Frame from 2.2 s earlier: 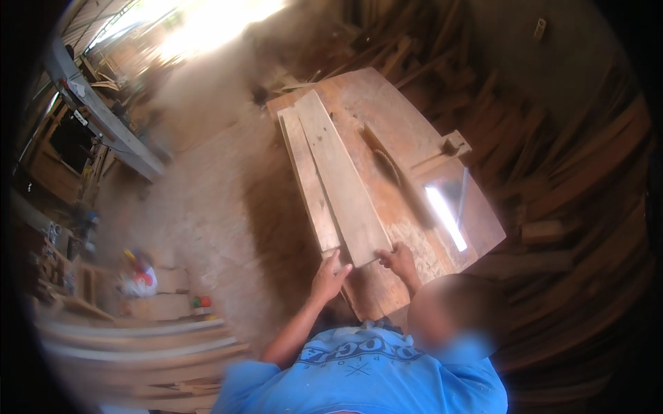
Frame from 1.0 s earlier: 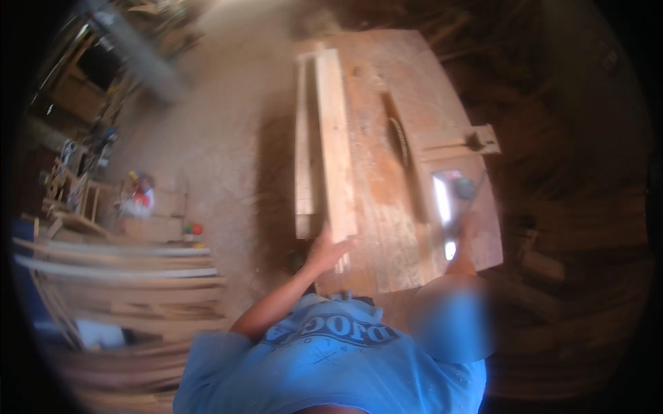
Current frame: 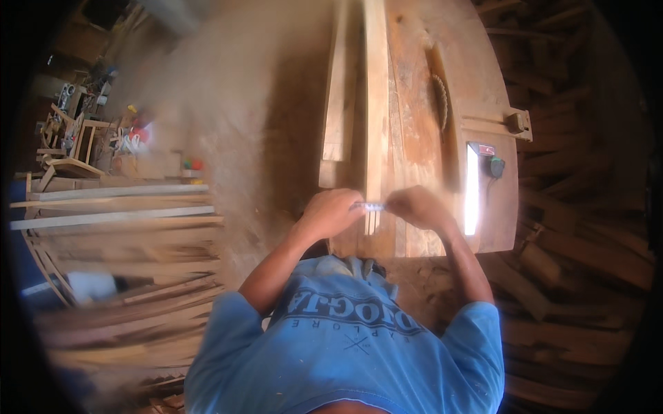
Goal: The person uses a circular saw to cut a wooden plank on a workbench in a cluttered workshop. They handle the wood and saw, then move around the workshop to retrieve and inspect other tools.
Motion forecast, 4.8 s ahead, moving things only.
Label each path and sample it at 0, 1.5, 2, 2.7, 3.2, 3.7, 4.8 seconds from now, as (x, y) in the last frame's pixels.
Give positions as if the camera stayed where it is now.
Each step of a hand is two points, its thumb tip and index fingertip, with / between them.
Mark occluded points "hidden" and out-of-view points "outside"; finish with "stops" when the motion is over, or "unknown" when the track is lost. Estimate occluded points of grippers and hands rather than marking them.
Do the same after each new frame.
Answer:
wooden plank with notched ends: (377, 103) (377, 103) (377, 103) (377, 103) (377, 103) (349, 55) (385, 42)
thin steel ruler: (373, 206) (373, 206) (373, 206) (516, 197) (497, 215) stops
left hand: (365, 208)/(357, 201) (366, 205)/(357, 206) (365, 205)/(356, 206) (349, 191)/(344, 175) (335, 188)/(331, 175) (250, 150)/(254, 143) (318, 59)/(331, 45)
right hand: (391, 206)/(391, 205) (388, 208)/(387, 205) (386, 208)/(386, 205) (499, 219)/(500, 212) (436, 192)/(443, 186) (379, 149)/(407, 142) (415, 86)/(423, 100)

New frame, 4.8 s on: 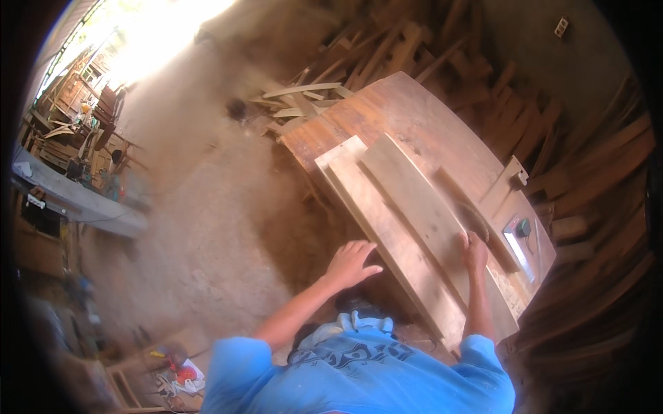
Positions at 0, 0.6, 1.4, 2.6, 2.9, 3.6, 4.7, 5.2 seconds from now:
wooden plank with notched ends: (432, 223) (439, 215) (408, 211) (150, 125) hidden hidden hidden hidden
left hand: (379, 271)/(374, 245) (384, 268)/(406, 239) (381, 252)/(369, 259) (106, 192)/(118, 178) (72, 179)/(81, 157) (84, 125)/(97, 109) (77, 132)/(83, 135) (95, 169)/(98, 169)
right hand: (460, 233)/(467, 235) (455, 231)/(457, 236) (425, 216)/(430, 220) (203, 169)/(207, 167) (219, 158)/(225, 159) (177, 140)/(181, 141) (132, 107)/(136, 109) (100, 177)/(99, 180)

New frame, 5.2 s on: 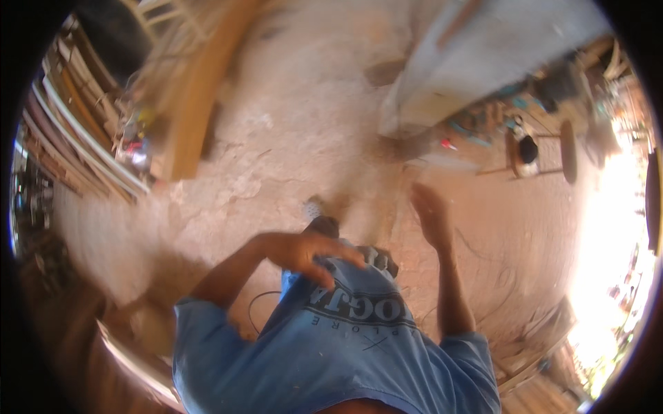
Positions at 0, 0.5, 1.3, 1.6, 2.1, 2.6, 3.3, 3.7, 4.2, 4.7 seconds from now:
left hand: (344, 286)/(363, 271) (263, 131)/(271, 135) outside outside outside outside outside outside outside outside
right hand: (408, 203)/(411, 190) (338, 133)/(343, 134) (328, 31)/(334, 33) (324, 3)/(326, 7) outside outside outside outside outside outside

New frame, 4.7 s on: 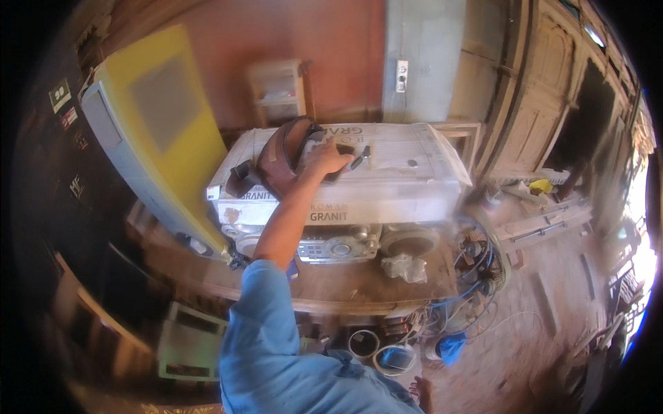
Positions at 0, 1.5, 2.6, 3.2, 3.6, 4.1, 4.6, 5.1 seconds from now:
black smartphone: (336, 162) (337, 158) (340, 145) stops
left hand: (349, 158)/(331, 137) (346, 174)/(325, 137) (333, 171)/(327, 135) (335, 168)/(325, 132) unknown

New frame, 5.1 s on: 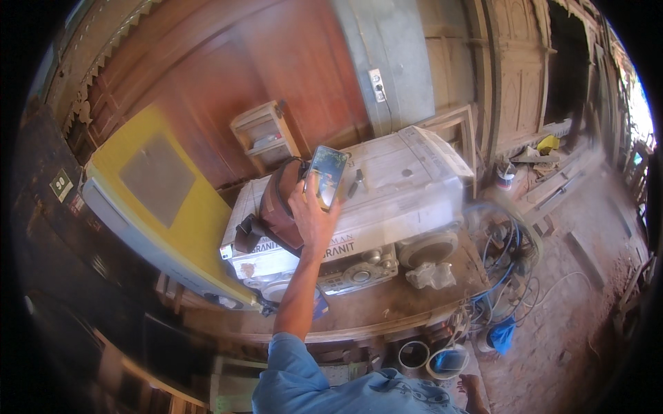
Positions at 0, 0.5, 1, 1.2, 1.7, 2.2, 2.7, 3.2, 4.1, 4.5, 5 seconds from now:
black smartphone: (326, 176) (329, 188) (329, 197) (329, 197) hidden hidden hidden hidden hidden hidden hidden
left hand: (333, 202)/(310, 174) (340, 204)/(311, 175) (369, 228)/(353, 205) (462, 340)/(464, 336) outside unknown
right hand: (459, 376)/(459, 379) (460, 377)/(457, 381) (431, 409)/(427, 411) outside unknown

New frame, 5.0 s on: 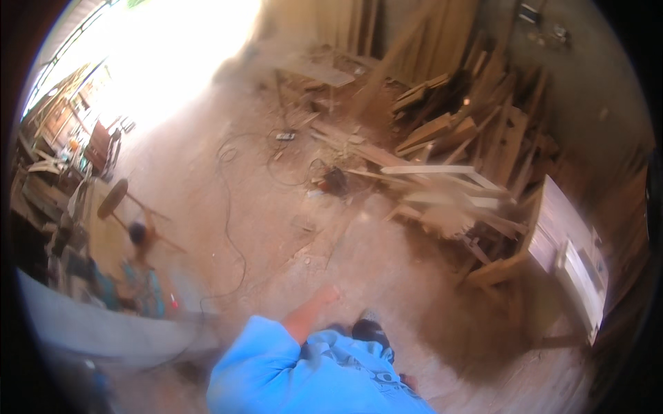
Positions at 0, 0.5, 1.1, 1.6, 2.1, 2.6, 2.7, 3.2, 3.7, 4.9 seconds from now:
left hand: (342, 302)/(336, 297) (299, 273)/(298, 277) (243, 194)/(245, 197) (226, 156)/(228, 161) (226, 122)/(222, 124) (259, 120)/(254, 121) (270, 125)/(267, 127) (282, 142)/(282, 141) (289, 143)/(288, 143) (280, 137)/(283, 137)
right hand: (391, 381)/(395, 378) (411, 223)/(410, 228) (311, 198)/(313, 200) (284, 137)/(289, 140) (269, 124)/(267, 129) (257, 136)/(254, 139) (253, 134)/(249, 136) (250, 127)/(248, 129) (248, 129)/(247, 132) (247, 133)/(247, 136)

